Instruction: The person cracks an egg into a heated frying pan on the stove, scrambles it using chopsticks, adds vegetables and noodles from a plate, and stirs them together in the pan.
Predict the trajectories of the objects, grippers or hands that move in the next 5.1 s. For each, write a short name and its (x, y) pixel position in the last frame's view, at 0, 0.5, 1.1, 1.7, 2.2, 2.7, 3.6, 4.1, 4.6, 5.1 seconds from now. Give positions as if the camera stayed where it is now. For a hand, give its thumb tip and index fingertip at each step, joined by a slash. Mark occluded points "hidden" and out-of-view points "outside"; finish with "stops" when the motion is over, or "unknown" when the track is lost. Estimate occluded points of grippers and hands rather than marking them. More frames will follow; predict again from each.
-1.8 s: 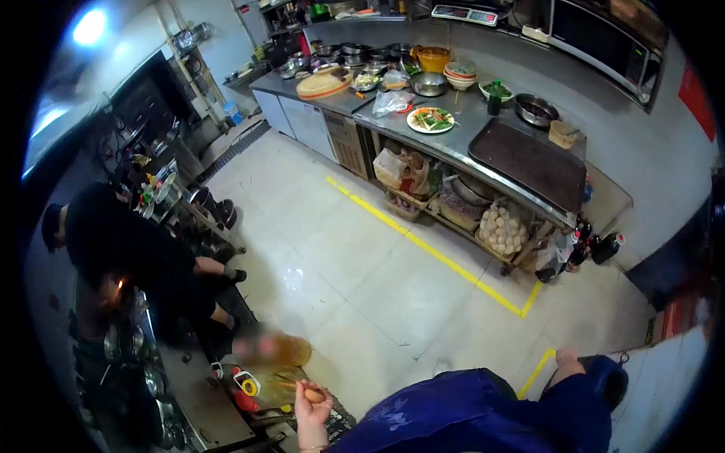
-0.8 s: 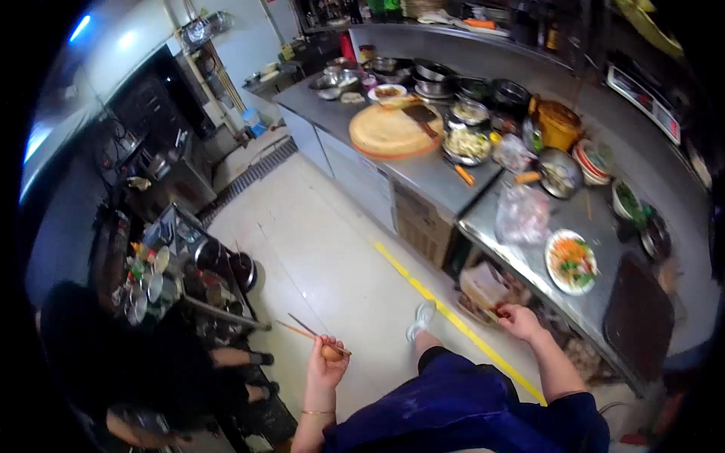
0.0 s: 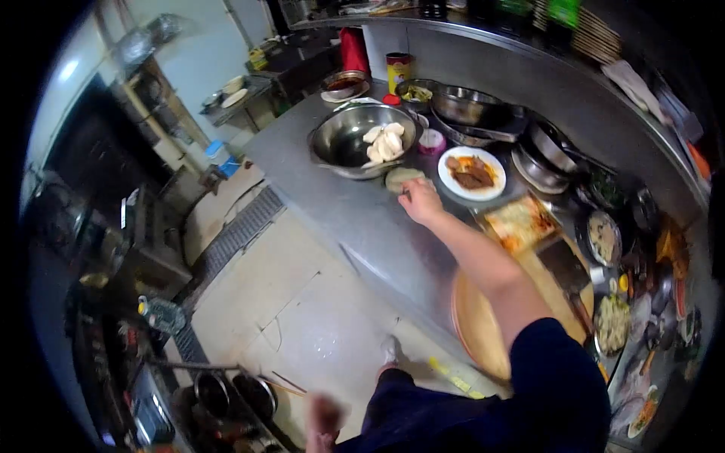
brown egg: (326, 414) (307, 284) hidden hidden hidden hidden (648, 422) hidden (632, 439) (603, 421)
pair of wooden chopsticks: (292, 388) (298, 248) (498, 418) hidden hidden hidden (651, 379) (656, 375) (649, 392) (659, 383)
beige wiping cloth: (402, 179) (429, 201) (517, 409) outside (622, 443) hidden hidden hidden hidden hidden
white plate: (642, 412) (642, 412) (642, 412) (642, 412) (642, 412) (642, 412) (645, 409) (647, 408) (636, 413) (642, 394)
pile of vegetables and noodles: (643, 412) (643, 412) (643, 412) (643, 412) (643, 412) (643, 412) (645, 409) (647, 408) (636, 413) (642, 395)
left hand: (319, 399)/(323, 408) (303, 271)/(313, 273) (514, 382)/(512, 383) outside unknown
right hand: (400, 203)/(406, 187) (399, 194)/(402, 193) (542, 416)/(534, 409) unknown

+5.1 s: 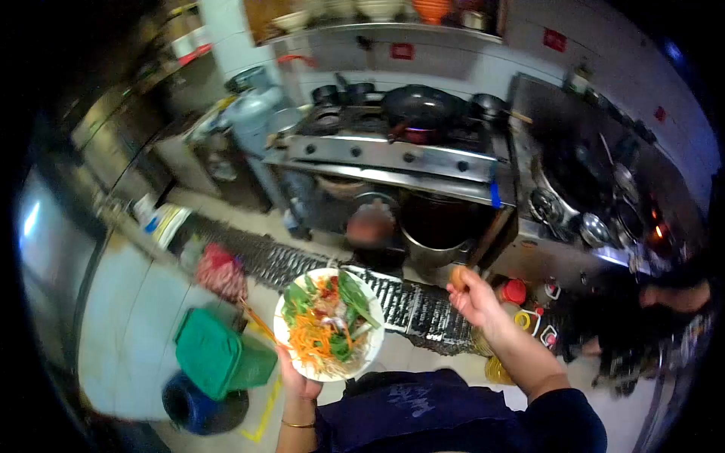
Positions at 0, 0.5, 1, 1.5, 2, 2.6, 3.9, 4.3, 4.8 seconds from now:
brown egg: (458, 277) (473, 217) (464, 209) (451, 224) (438, 190) (626, 350) hidden hidden hidden
pair of wooden chopsticks: (263, 328) (272, 317) (261, 299) (263, 283) (260, 268) hidden (456, 301) (543, 288) (561, 333)
white plate: (328, 324) (318, 311) (314, 309) (313, 308) (311, 304) (356, 306) (535, 375) (519, 378) (351, 265)
pile of vegetables and noodles: (327, 322) (315, 308) (312, 307) (311, 305) (311, 301) (350, 294) (538, 369) (523, 369) (347, 260)
left hand: (280, 351)/(304, 330) (279, 326)/(297, 313) (268, 315)/(290, 306) (265, 303)/(291, 299) (261, 291)/(290, 291) (291, 314)/(315, 310) (459, 331)/(489, 339) (438, 327)/(485, 339) (288, 256)/(319, 256)
right hand: (470, 277)/(463, 277) (470, 224)/(476, 215) (456, 216)/(467, 200) (442, 232)/(460, 220) (434, 191)/(449, 187) (628, 341)/(622, 345) (502, 341)/(496, 337) (509, 335)/(502, 330) (565, 340)/(553, 333)

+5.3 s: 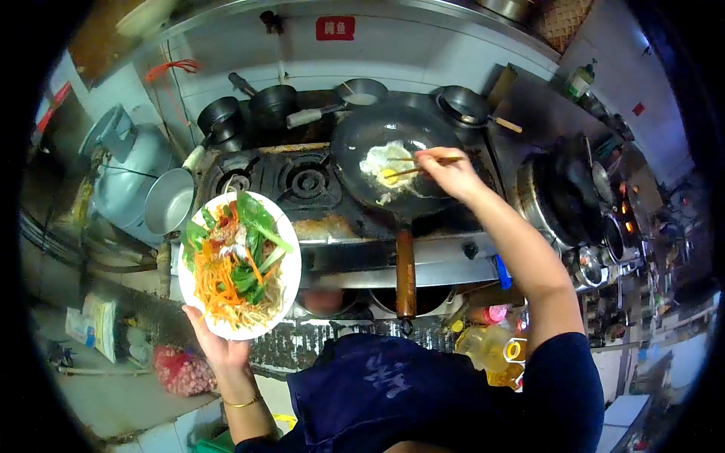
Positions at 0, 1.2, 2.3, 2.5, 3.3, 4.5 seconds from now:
pair of wooden chopsticks: (421, 165) (420, 158) (432, 141) (408, 147) (433, 130) (478, 173)
white plate: (240, 265) hidden (258, 242) (250, 268) (305, 206) (423, 101)
pile of vegetables and noodles: (236, 260) hidden (239, 258) (240, 261) (305, 194) (433, 174)
right hand: (424, 160)/(421, 161) (428, 151)/(424, 151) (435, 134)/(432, 134) (411, 148)/(403, 147) (459, 122)/(443, 119) (478, 165)/(473, 164)

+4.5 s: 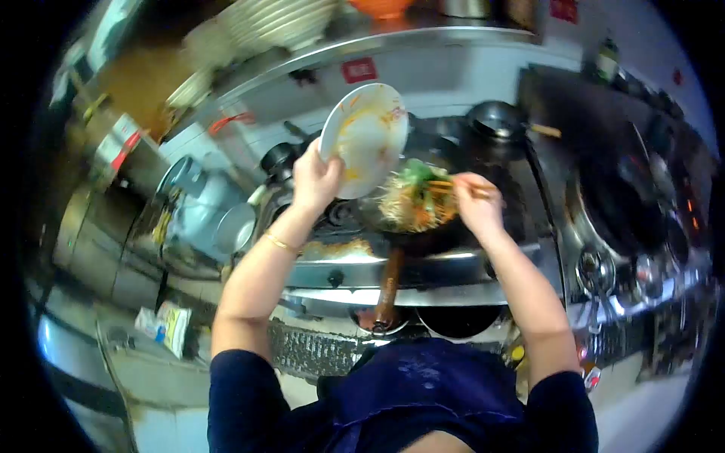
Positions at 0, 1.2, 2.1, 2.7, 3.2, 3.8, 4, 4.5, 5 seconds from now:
pair of wooden chopsticks: (462, 188) (427, 195) (429, 175) (435, 158) (432, 150) (445, 159) (418, 178) (468, 154) (437, 171)
white plate: (365, 140) (249, 222) stops
pile of vegetables and noodles: (417, 196) (390, 194) (388, 196) (398, 194) (402, 194) (408, 199) (399, 200) (407, 193) (394, 196)
left hand: (332, 157)/(331, 138) (247, 249)/(248, 245) (236, 269)/(241, 268) (348, 276)/(366, 272) (399, 273)/(410, 272) (402, 276)/(411, 277) stops
right hand: (460, 180)/(457, 180) (429, 187)/(429, 187) (428, 165)/(426, 168) (429, 151)/(430, 154) (427, 149)/(427, 148) (445, 152)/(443, 155) (423, 171)/(421, 171) (463, 148)/(462, 152) (437, 158)/(434, 163)

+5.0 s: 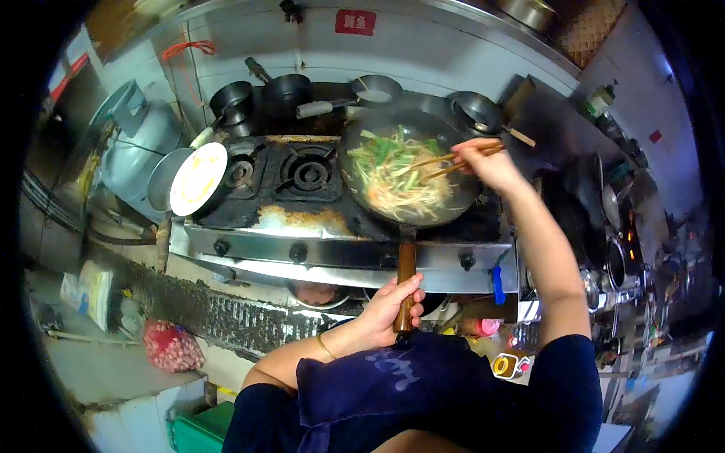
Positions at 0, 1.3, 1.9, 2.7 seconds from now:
pair of wooden chopsticks: (458, 160) (457, 146) (445, 163) (459, 179)
right hand: (463, 147)/(456, 150) (454, 137)/(449, 140) (449, 162)/(444, 159) (460, 182)/(452, 176)

